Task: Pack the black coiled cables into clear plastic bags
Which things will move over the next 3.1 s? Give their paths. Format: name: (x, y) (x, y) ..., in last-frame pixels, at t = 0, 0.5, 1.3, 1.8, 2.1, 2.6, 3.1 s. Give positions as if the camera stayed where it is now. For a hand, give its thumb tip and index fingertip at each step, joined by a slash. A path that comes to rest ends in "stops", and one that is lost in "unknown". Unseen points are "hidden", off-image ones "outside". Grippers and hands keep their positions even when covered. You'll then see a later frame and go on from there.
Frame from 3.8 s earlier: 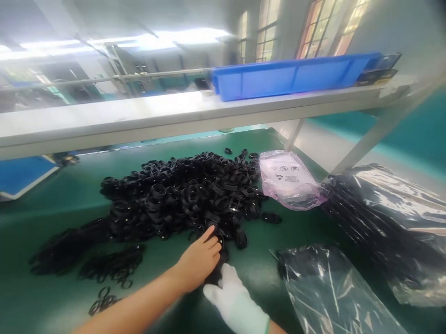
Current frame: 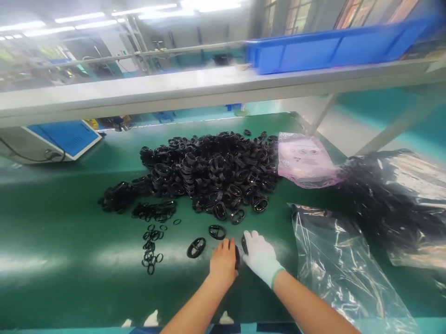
black coiled cable: (197, 247) (197, 247) (197, 247) (197, 247) (197, 247) (197, 247) (216, 254)
black coiled cable: (217, 232) (217, 232) (217, 232) (210, 234) (220, 259) stops
black coiled cable: (245, 245) (244, 252) stops
left hand: (233, 277)/(233, 242) (239, 275)/(235, 242) (243, 276)/(238, 243) (223, 235)/(211, 228) (226, 271)/(227, 243) (231, 278)/(231, 244) (212, 267)/(215, 245)
right hand: (248, 257)/(245, 235) (246, 255)/(245, 243) (243, 255)/(243, 245) (239, 259)/(243, 247) (239, 258)/(242, 249) stops

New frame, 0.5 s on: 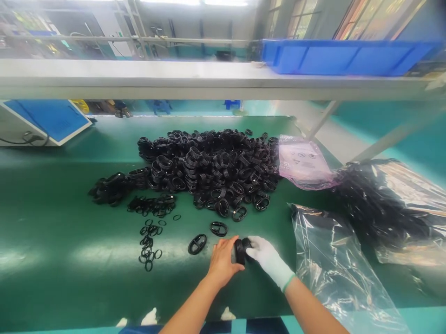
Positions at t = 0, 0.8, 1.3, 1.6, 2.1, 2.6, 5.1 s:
black coiled cable: (197, 244) (197, 244) (197, 244) (197, 244) (197, 244) (218, 250) (220, 258)
black coiled cable: (219, 228) (219, 228) (220, 228) (233, 253) (230, 252) (232, 253) (219, 255)
left hand: (242, 270)/(237, 238) (245, 272)/(239, 239) (226, 231)/(213, 223) (230, 266)/(230, 238) (234, 273)/(233, 240) (215, 262)/(217, 240) (220, 276)/(224, 243)
right hand: (249, 251)/(247, 240) (246, 250)/(245, 241) (241, 255)/(244, 243) stops

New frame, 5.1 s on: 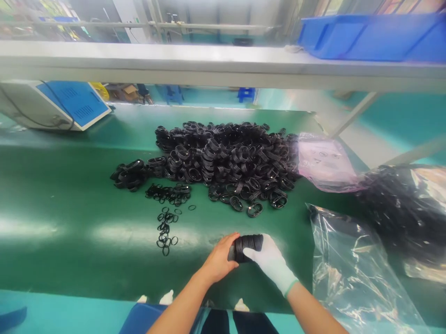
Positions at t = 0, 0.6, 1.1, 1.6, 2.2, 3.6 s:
black coiled cable: (236, 250) (237, 247) (235, 247) (238, 239) (264, 245) hidden
black coiled cable: (244, 248) (246, 246) (242, 244) (243, 235) (269, 241) hidden
black coiled cable: (251, 244) (253, 246) (248, 242) (248, 232) (275, 239) hidden
black coiled cable: (259, 243) (261, 246) (254, 240) (254, 230) (280, 236) hidden
left hand: (236, 267)/(240, 235) (237, 265)/(240, 234) (236, 263)/(239, 234) (233, 250)/(237, 229) (260, 260)/(263, 236) (306, 281)/(303, 256)

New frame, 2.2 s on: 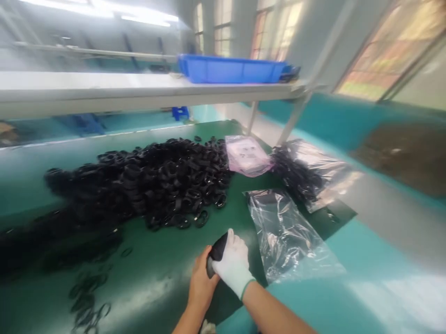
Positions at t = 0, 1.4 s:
left hand: (214, 274)/(211, 248) (245, 269)/(240, 247)

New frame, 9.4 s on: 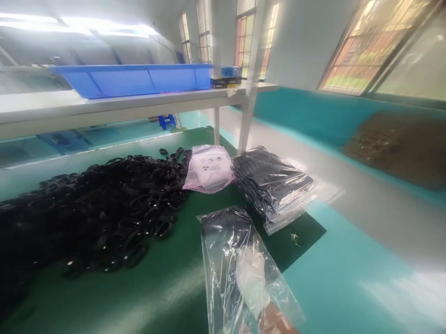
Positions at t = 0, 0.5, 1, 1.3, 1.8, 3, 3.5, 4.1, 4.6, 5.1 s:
black coiled cable: hidden (132, 260) (127, 270) (127, 295) (134, 296) outside outside outside (82, 326) (70, 330)

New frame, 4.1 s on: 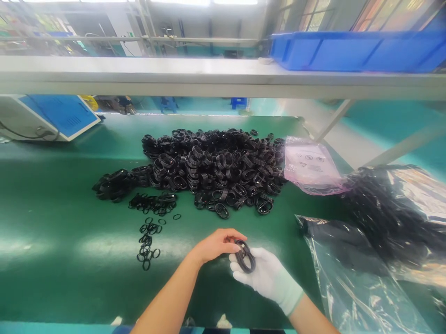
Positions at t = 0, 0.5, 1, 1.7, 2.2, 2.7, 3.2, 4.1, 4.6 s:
black coiled cable: (244, 256) (244, 244) (242, 243) (239, 244) (245, 240) (246, 239) (254, 241) stops
black coiled cable: (222, 211) (222, 211) (222, 211) (222, 211) (222, 211) (231, 224) (241, 240) (245, 243) (245, 242)
left hand: (238, 249)/(246, 239) (236, 242)/(239, 232) (242, 244)/(239, 250) (231, 236)/(239, 232) (228, 231)/(240, 223) (233, 246)/(230, 229) (245, 260)/(241, 230) (215, 214)/(216, 208) (231, 253)/(232, 227)
right hand: (251, 247)/(237, 251) (247, 251)/(242, 241) (246, 252)/(239, 240) (247, 243)/(244, 238) (246, 246)/(245, 239) (246, 241)/(246, 231) stops

